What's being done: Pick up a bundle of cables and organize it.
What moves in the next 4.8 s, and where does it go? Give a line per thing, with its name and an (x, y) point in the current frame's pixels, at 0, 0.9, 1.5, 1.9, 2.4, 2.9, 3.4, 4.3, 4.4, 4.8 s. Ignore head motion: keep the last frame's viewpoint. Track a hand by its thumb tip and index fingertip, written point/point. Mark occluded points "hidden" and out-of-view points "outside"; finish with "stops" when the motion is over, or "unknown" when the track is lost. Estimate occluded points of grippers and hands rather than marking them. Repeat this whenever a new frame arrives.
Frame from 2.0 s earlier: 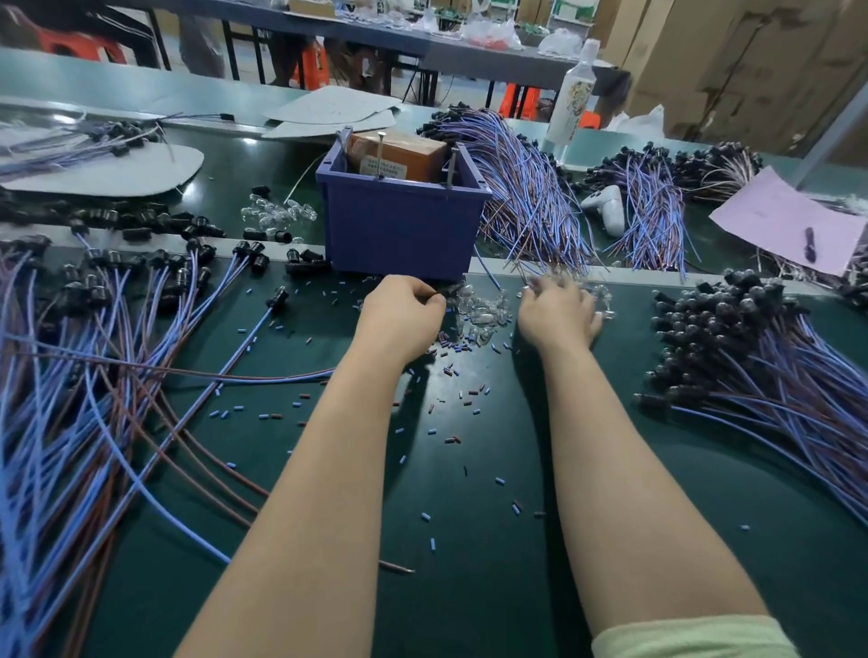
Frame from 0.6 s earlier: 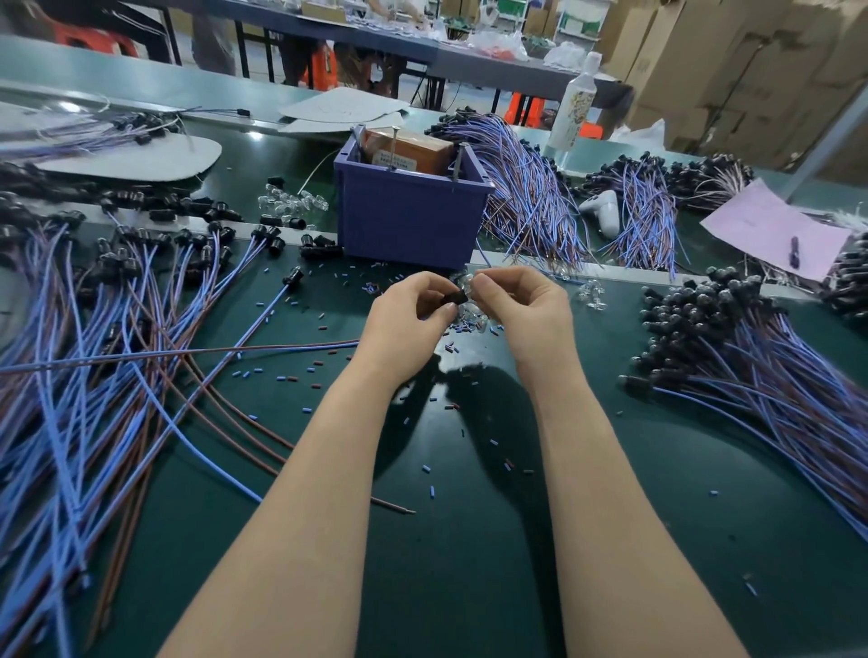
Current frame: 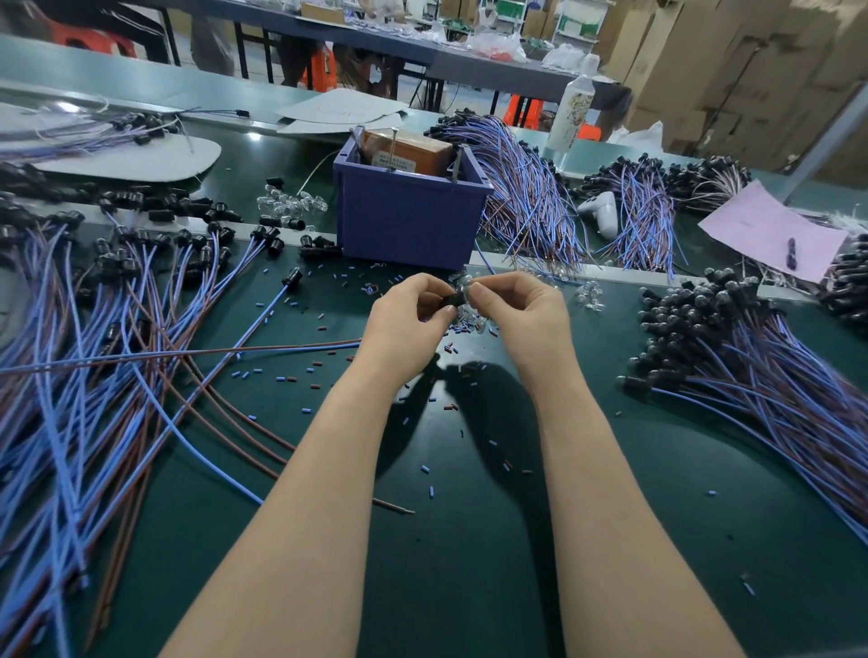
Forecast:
blue and brown cable with black socket: (258, 349) (263, 351) (265, 353) (264, 355) (267, 354) (353, 320) (419, 272) (434, 291) (437, 291) (452, 329)
small clear light bulb: (465, 290) (469, 306) (469, 292) (463, 293) (461, 295) hidden hidden (637, 407) stops
left hand: (452, 307)/(455, 295) (453, 314)/(455, 301) (451, 307)/(459, 299) (449, 302)/(460, 298) (447, 297)/(457, 293) (481, 279)/(488, 330) (431, 269)/(443, 288) (435, 281)/(437, 288) (439, 283)/(442, 290) (422, 276)/(435, 288)
right hand: (470, 288)/(471, 286) (470, 297)/(469, 296) (476, 298)/(472, 287) (465, 296)/(460, 288) (462, 290)/(459, 293) (552, 271)/(543, 287) (525, 268)/(519, 274) (439, 295)/(434, 301) (442, 292)/(438, 302) (492, 288)/(490, 262)

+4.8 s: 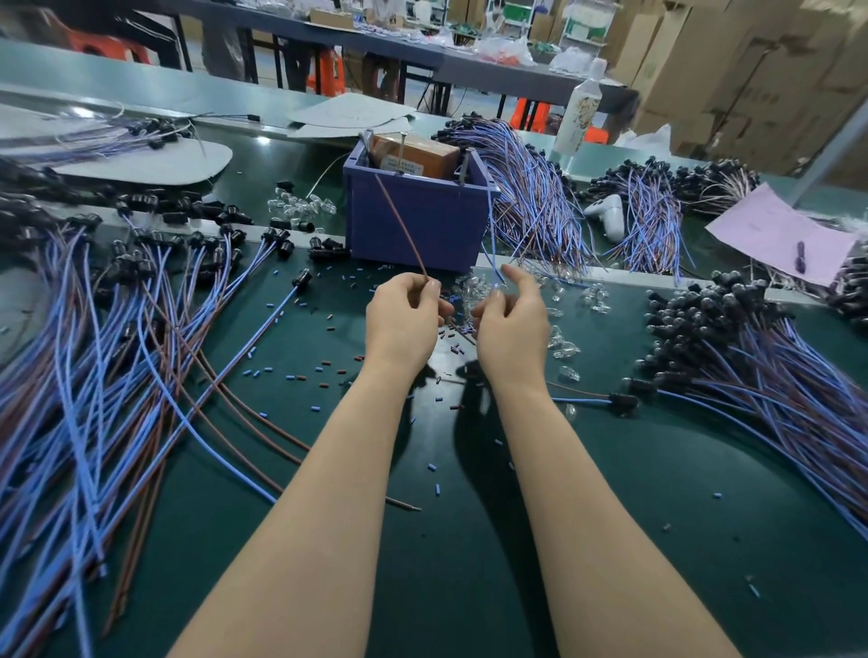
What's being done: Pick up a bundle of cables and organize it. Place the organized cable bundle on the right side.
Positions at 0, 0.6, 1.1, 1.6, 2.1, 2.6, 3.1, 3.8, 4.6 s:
blue and brown cable with black socket: (458, 330) (456, 324) (453, 322) (452, 321) (504, 236) outside outside hidden hidden
blue and brown cable with black socket: (220, 380) (220, 380) (220, 380) (220, 380) (220, 380) (220, 380) (220, 380) (220, 380) (306, 328)
small clear light bulb: (642, 406) (633, 406) (624, 401) (622, 404) hidden hidden hidden hidden hidden
left hand: (429, 278)/(441, 289) (428, 274)/(441, 277) (425, 268)/(438, 271) (426, 265)/(439, 267) (508, 194)/(511, 202) (794, 278)/(833, 312) (801, 367)/(783, 370) (412, 208)/(418, 194) (280, 209)/(291, 213)
right hand: (498, 289)/(496, 264) (480, 300)/(468, 269) (476, 297)/(462, 268) (469, 287)/(460, 266) (487, 266)/(483, 264) outside outside/(851, 412) (424, 288)/(412, 280) (331, 270)/(307, 271)

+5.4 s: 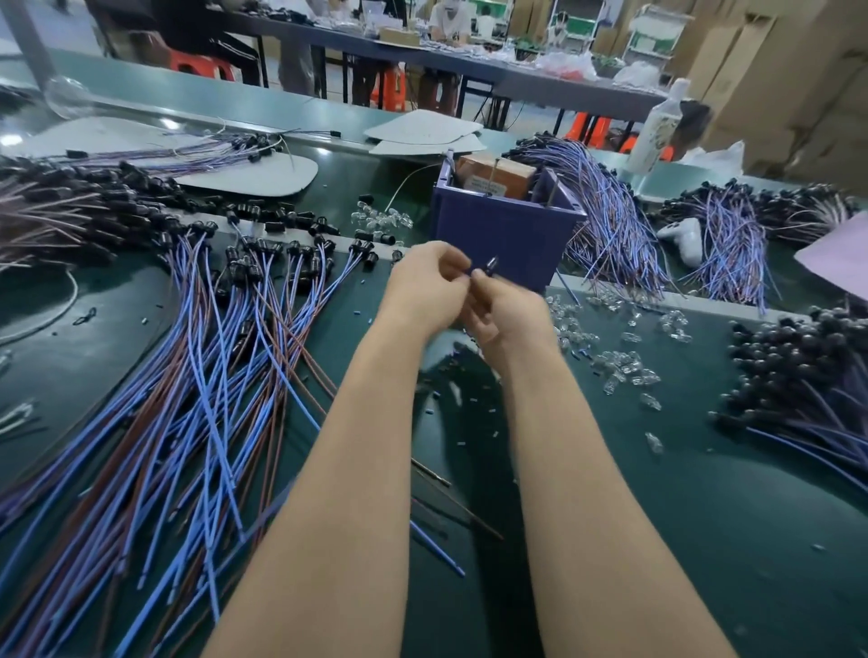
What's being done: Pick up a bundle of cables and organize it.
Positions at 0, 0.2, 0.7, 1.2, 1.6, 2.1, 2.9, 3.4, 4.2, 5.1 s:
blue and brown cable with black socket: (423, 380) (521, 359) (620, 295) (655, 300) (680, 310) (691, 318) (545, 308) (554, 317) (538, 350) (533, 357)
small clear light bulb: (491, 265) (698, 257) hidden hidden hidden hidden hidden (728, 402) (716, 418) (704, 418)
left hand: (461, 275)/(469, 264) (523, 301)/(526, 313) (589, 313)/(597, 344) (550, 313)/(557, 321) (510, 311)/(517, 328) (524, 304)/(530, 328) (502, 276)/(517, 292) (488, 294)/(492, 290) (498, 291)/(511, 296) (502, 291)/(504, 266)
right hand: (467, 280)/(468, 276) (637, 265)/(648, 269) (648, 270)/(636, 276) (610, 284)/(600, 288) (632, 297)/(618, 308) (655, 304)/(639, 309) (546, 290)/(533, 330) (545, 311)/(538, 316) (573, 311)/(573, 310) (555, 313)/(556, 281)

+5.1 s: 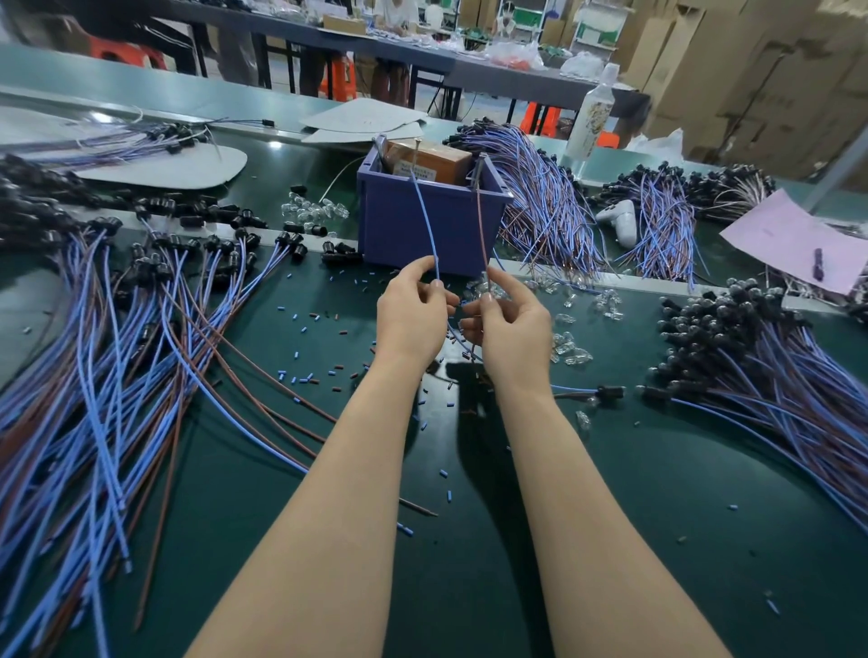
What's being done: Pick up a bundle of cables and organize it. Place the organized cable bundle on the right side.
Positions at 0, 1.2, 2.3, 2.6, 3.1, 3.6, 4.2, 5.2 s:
blue and brown cable with black socket: (465, 343) (668, 252) hidden hidden hidden hidden hidden hidden
blue and brown cable with black socket: hidden hidden hidden hidden hidden (375, 347) (411, 323) (544, 295)
left hand: (432, 278)/(434, 253) (654, 197)/(627, 257) (627, 251)/(650, 259) (317, 221)/(321, 200) (171, 211)/(163, 186) (287, 243)/(310, 257) (302, 241)/(312, 250) (533, 246)/(564, 319)
right hand: (486, 297)/(485, 265) (708, 200)/(678, 239) (628, 311)/(621, 305) (330, 311)/(323, 315) (225, 312)/(228, 324) (325, 226)/(311, 240) (395, 244)/(374, 247) (597, 272)/(592, 258)

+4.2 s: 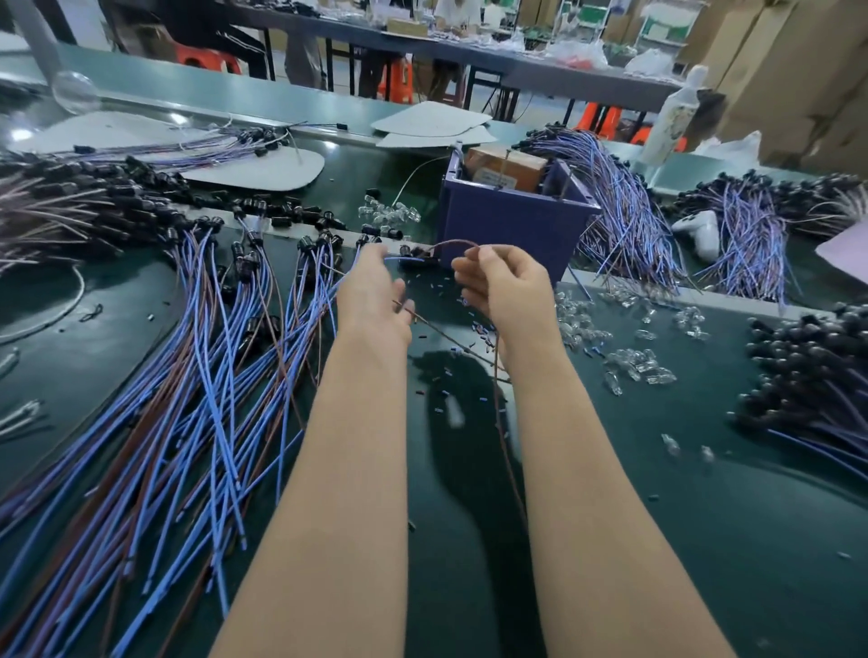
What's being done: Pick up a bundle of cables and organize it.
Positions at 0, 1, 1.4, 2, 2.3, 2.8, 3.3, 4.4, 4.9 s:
blue and brown cable with black socket: (494, 332) (632, 312) (637, 344) (681, 301) (680, 286) (687, 303) (683, 307) (747, 340) (581, 300)
left hand: (394, 247)/(402, 256) (637, 264)/(664, 340) (625, 312)/(633, 372) (539, 308)/(547, 312) (531, 297)/(536, 312) (527, 289)/(535, 322) (524, 286)/(534, 322) (473, 273)/(486, 295) (554, 290)/(569, 290)
right hand: (482, 253)/(464, 256) (694, 291)/(690, 276) (695, 305)/(693, 300) (710, 285)/(693, 293) (644, 281)/(643, 284) (658, 297)/(656, 301) (656, 299)/(653, 302) (707, 322)/(706, 323) (569, 302)/(562, 310)

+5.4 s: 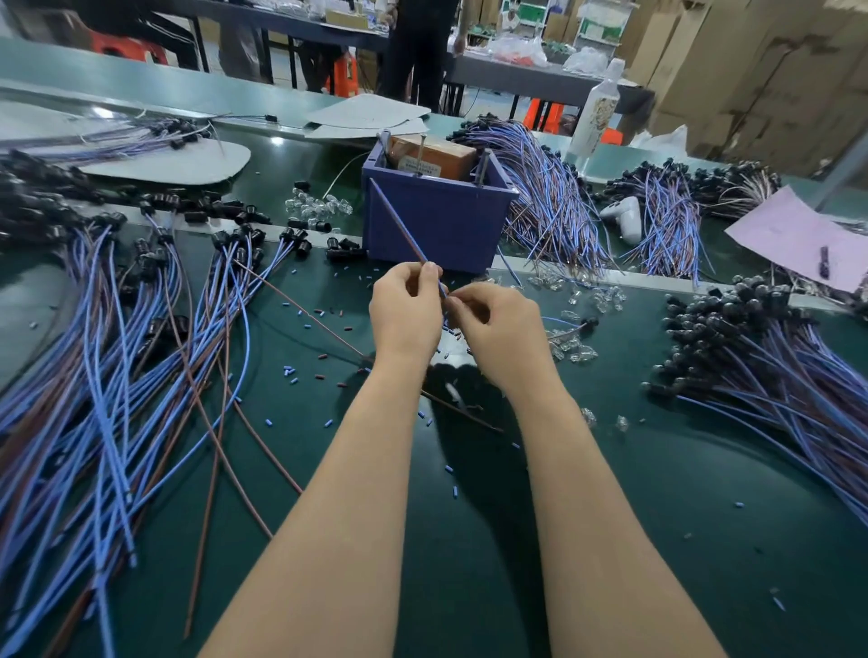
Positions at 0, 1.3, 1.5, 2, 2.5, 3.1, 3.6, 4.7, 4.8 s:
blue and brown cable with black socket: (446, 296) (455, 330) (455, 329) (458, 330) stops
right hand: (449, 299)/(441, 303) (482, 293)/(480, 270) (482, 293)/(483, 268) (485, 293)/(483, 269) (487, 293)/(485, 271) (486, 294)/(482, 273) (485, 292)/(482, 274) (479, 289)/(475, 271) (495, 285)/(487, 271)

